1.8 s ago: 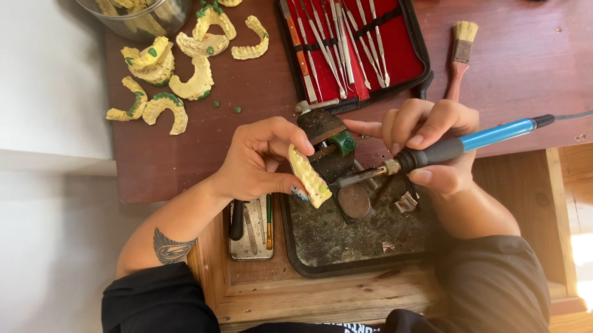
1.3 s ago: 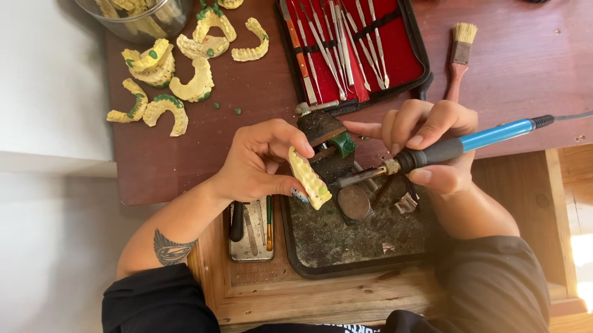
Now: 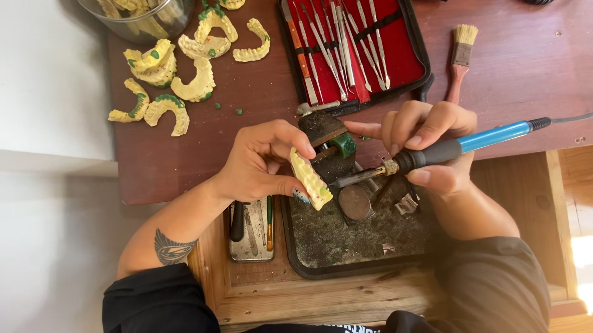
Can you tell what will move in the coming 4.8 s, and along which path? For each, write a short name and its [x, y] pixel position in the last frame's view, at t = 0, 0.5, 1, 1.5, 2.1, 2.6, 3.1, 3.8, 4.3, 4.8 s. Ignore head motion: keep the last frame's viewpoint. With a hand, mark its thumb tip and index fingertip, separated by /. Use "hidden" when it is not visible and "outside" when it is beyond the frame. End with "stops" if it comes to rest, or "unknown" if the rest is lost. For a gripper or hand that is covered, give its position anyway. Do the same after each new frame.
blue soldering iron: [448, 149] [448, 150] [448, 149] [450, 146] [477, 112] [472, 115] [473, 114] [479, 111] [454, 150] [452, 148]
left hand: [301, 193]/[310, 153] [300, 192]/[310, 153] [301, 193]/[311, 154] [300, 192]/[305, 154] [299, 183]/[304, 145] [298, 188]/[315, 142] [298, 192]/[313, 146] [302, 187]/[307, 149] [305, 190]/[304, 155] [306, 192]/[305, 156]
right hand: [414, 174]/[418, 147] [415, 173]/[418, 149] [414, 173]/[417, 148] [416, 168]/[419, 144] [440, 126]/[451, 106] [431, 131]/[440, 112] [432, 130]/[440, 110] [441, 129]/[447, 108] [421, 174]/[425, 148] [417, 169]/[423, 145]

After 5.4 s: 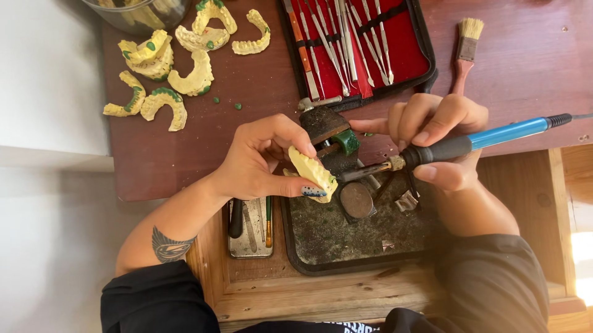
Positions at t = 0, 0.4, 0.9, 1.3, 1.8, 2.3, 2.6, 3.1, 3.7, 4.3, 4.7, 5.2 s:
blue soldering iron: [458, 146] [459, 145] [459, 146] [460, 145] [460, 145] [459, 144] [461, 144] [461, 143] [461, 144] [463, 143] [487, 109] [478, 111]
right hand: [422, 167]/[428, 143] [422, 166]/[428, 142] [422, 169]/[429, 144] [423, 165]/[431, 142] [422, 166]/[430, 141] [422, 165]/[429, 141] [425, 164]/[430, 140] [423, 165]/[430, 140] [423, 165]/[429, 141] [424, 165]/[431, 140] [452, 124]/[458, 105] [435, 128]/[446, 108]

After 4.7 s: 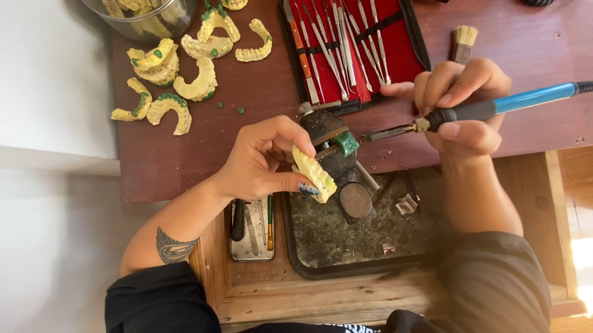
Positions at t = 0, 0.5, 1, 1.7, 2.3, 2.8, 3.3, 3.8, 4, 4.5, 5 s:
blue soldering iron: [479, 111] [471, 113] [471, 112] [473, 111] [455, 150] stops
right hand: [447, 126]/[452, 107] [431, 130]/[440, 110] [430, 129]/[440, 110] [434, 127]/[442, 109] [421, 170]/[427, 146] [416, 173]/[424, 149] [417, 173]/[423, 147] stops

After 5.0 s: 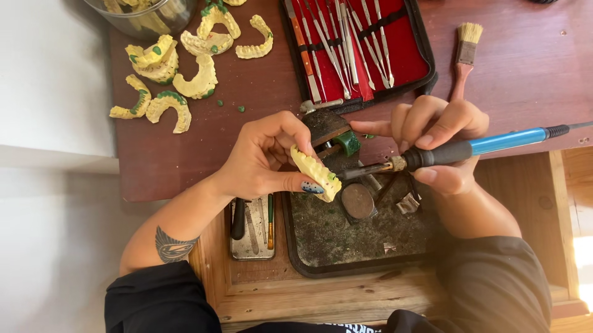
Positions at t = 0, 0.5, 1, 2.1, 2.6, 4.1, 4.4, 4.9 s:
blue soldering iron: [459, 151] [460, 150] [458, 149] [477, 117] [474, 116] [455, 150] stops
left hand: [309, 186]/[307, 154] [310, 186]/[308, 153] [310, 186]/[308, 153] [310, 186]/[311, 151] [311, 186]/[322, 145] [304, 184]/[304, 154] stops
right hand: [422, 170]/[429, 146] [423, 169]/[431, 145] [421, 169]/[430, 145] [439, 134]/[447, 112] [433, 130]/[443, 111] [418, 171]/[426, 145] stops

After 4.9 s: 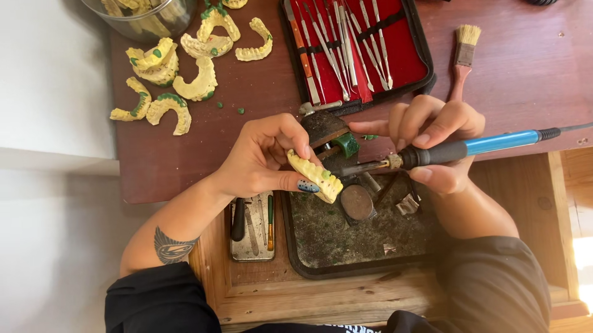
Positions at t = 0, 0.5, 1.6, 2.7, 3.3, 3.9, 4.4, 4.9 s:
blue soldering iron: [454, 151] [454, 151] [465, 142] [472, 113] [477, 115] [461, 156] stops
left hand: [304, 186]/[305, 155] [304, 186]/[305, 155] [304, 189]/[306, 157] [305, 190]/[315, 159] [306, 192]/[313, 157] [309, 192]/[313, 164] stops
right hand: [419, 172]/[425, 146] [419, 171]/[426, 147] [428, 161]/[438, 136] [432, 129]/[442, 110] [437, 130]/[446, 110] [425, 178]/[431, 154] stops

